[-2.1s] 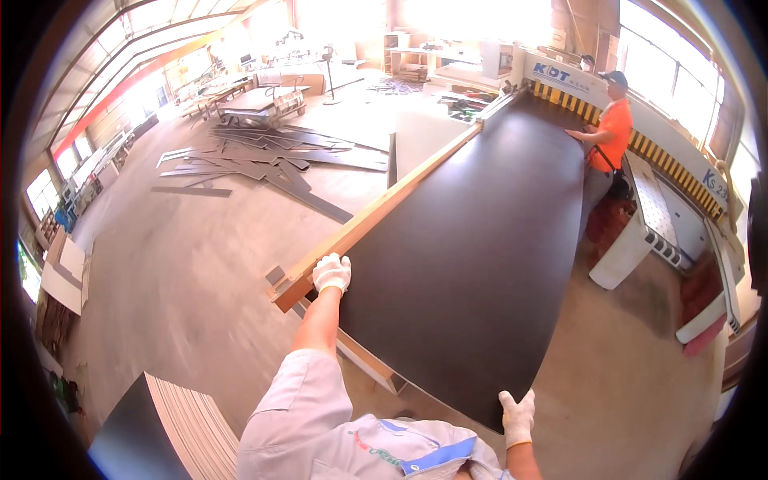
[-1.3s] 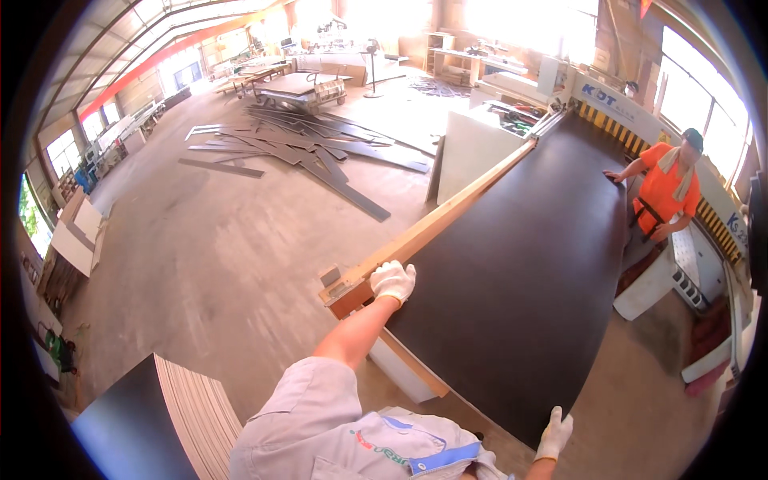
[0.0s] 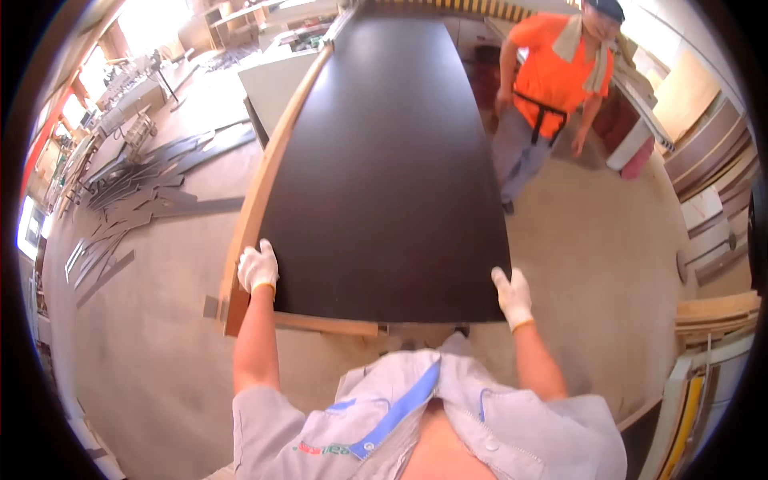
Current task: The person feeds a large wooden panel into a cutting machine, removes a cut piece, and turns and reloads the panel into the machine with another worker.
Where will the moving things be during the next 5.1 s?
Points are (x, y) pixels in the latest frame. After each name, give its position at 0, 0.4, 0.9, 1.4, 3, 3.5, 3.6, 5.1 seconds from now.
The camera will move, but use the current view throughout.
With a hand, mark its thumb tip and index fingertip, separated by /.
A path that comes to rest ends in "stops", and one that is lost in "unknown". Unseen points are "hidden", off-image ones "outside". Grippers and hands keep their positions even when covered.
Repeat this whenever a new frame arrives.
large black wooden panel: (386, 168) (384, 158) (383, 158) (389, 159) (442, 157) (575, 164) (582, 167) (512, 39)
left hand: (262, 240)/(254, 255) (260, 243)/(251, 258) (259, 244)/(251, 259) (258, 246)/(249, 260) (301, 252)/(290, 266) (526, 251)/(505, 260) (535, 250)/(517, 260) (449, 62)/(446, 68)
right hand: (496, 270)/(502, 273) (495, 273)/(501, 275) (494, 275)/(501, 276) (497, 313)/(495, 307) (530, 306)/(525, 304) (602, 280)/(594, 277) (602, 280)/(594, 277) (547, 78)/(545, 81)

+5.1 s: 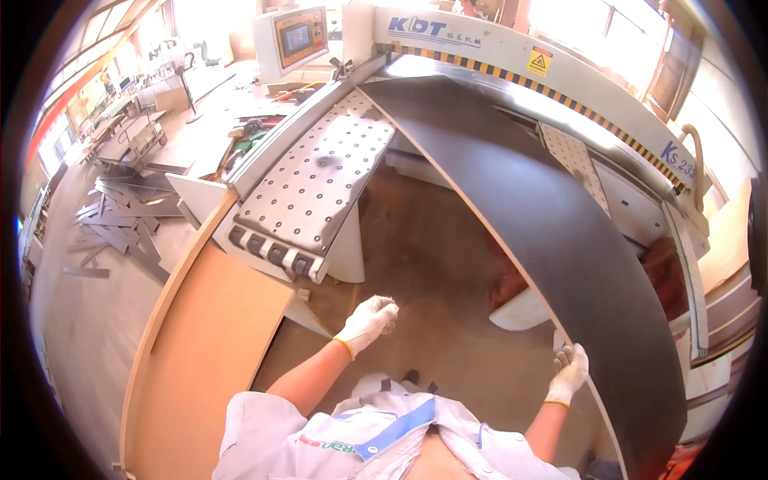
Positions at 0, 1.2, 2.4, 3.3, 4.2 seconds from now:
large black wooden panel: (564, 228) (469, 178) (383, 334) (363, 432) outside
left hand: (394, 303)/(393, 301) (446, 212)/(448, 225) (260, 439)/(271, 430) outside outside
right hand: (581, 347)/(576, 344) (517, 281)/(512, 289) (523, 398)/(509, 393) outside outside

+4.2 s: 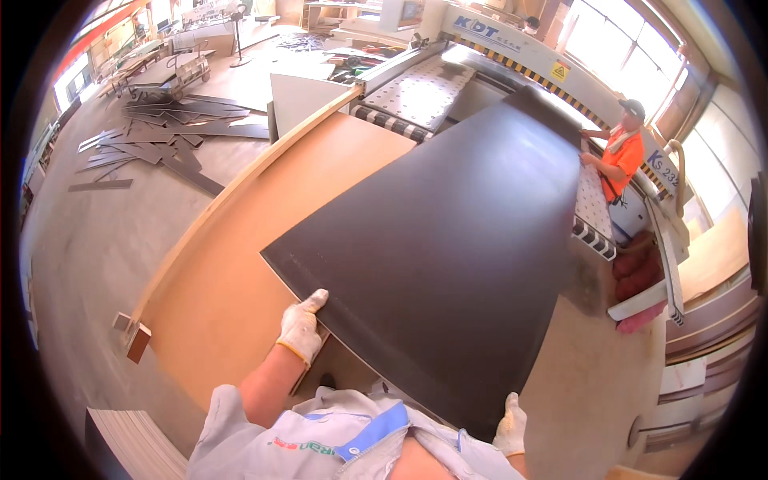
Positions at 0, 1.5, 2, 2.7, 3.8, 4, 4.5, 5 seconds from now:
large black wooden panel: (462, 246) (337, 261) (271, 289) (287, 297) (251, 305) (251, 306) (278, 308) (286, 287)
left hand: (323, 293)/(318, 293) (142, 337)/(138, 335) (152, 323)/(154, 318) (175, 305)/(173, 289) (169, 307)/(168, 302) (165, 308)/(169, 303) (173, 306)/(170, 302) (177, 299)/(172, 293)
right hand: (514, 393)/(499, 394) (413, 406)/(410, 402) (402, 411)/(402, 409) (401, 414)/(401, 412) (334, 457)/(379, 433) (338, 456)/(378, 434) (358, 435)/(394, 426) (363, 425)/(387, 436)

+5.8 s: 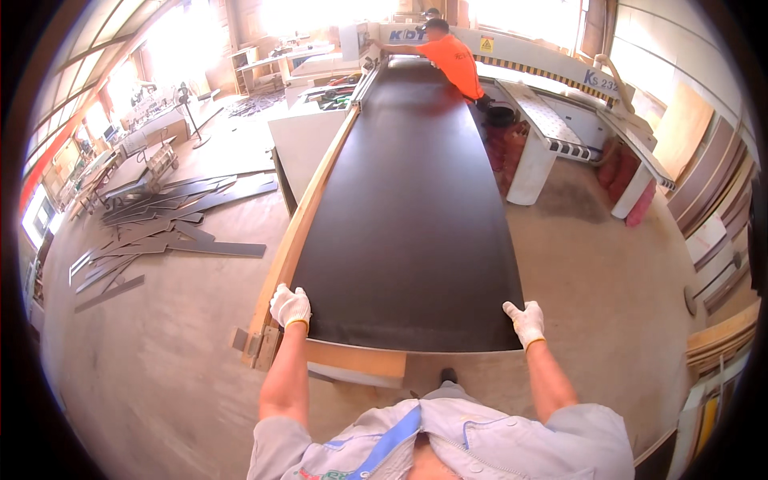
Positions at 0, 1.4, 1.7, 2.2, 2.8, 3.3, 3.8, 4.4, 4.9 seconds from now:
large black wooden panel: (408, 204) (414, 214) (414, 208) (415, 204) (406, 209) (392, 220) (395, 228) (389, 224) (388, 226)
right hand: (507, 305)/(521, 308) (507, 301)/(523, 306) (510, 302)/(525, 306) (511, 302)/(525, 306) (510, 302)/(522, 307) (510, 294)/(517, 309) stops

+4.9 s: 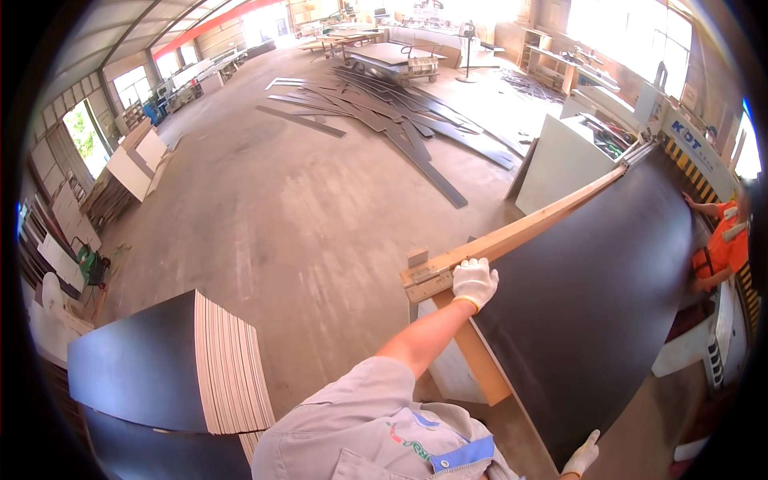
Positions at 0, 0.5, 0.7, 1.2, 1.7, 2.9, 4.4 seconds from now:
large black wooden panel: (594, 294) (596, 294) (597, 294) (602, 299) (598, 304) (515, 430) hidden
right hand: (599, 429)/(586, 440) (599, 430)/(585, 441) (597, 430)/(585, 442) (593, 436)/(578, 439) (586, 442)/(568, 442) outside unknown

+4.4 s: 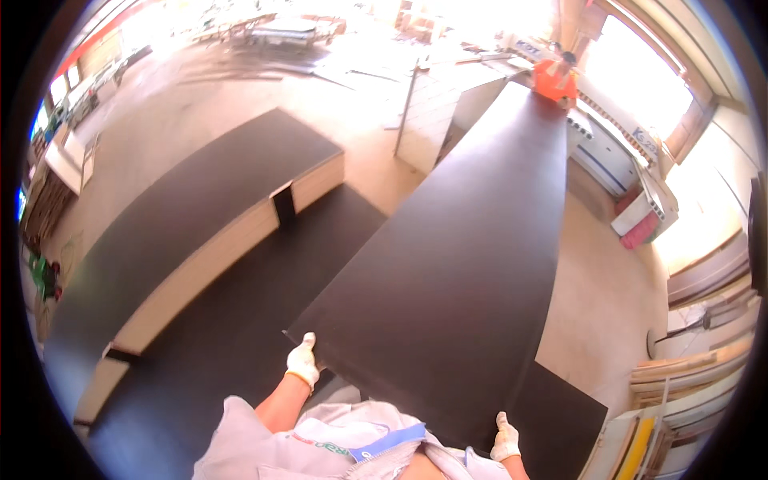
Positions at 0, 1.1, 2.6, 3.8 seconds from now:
large black wooden panel: (468, 258) outside (126, 465) (131, 465)
left hand: (313, 328)/(318, 328) outside unknown
right hand: (502, 414)/(493, 422) outside unknown

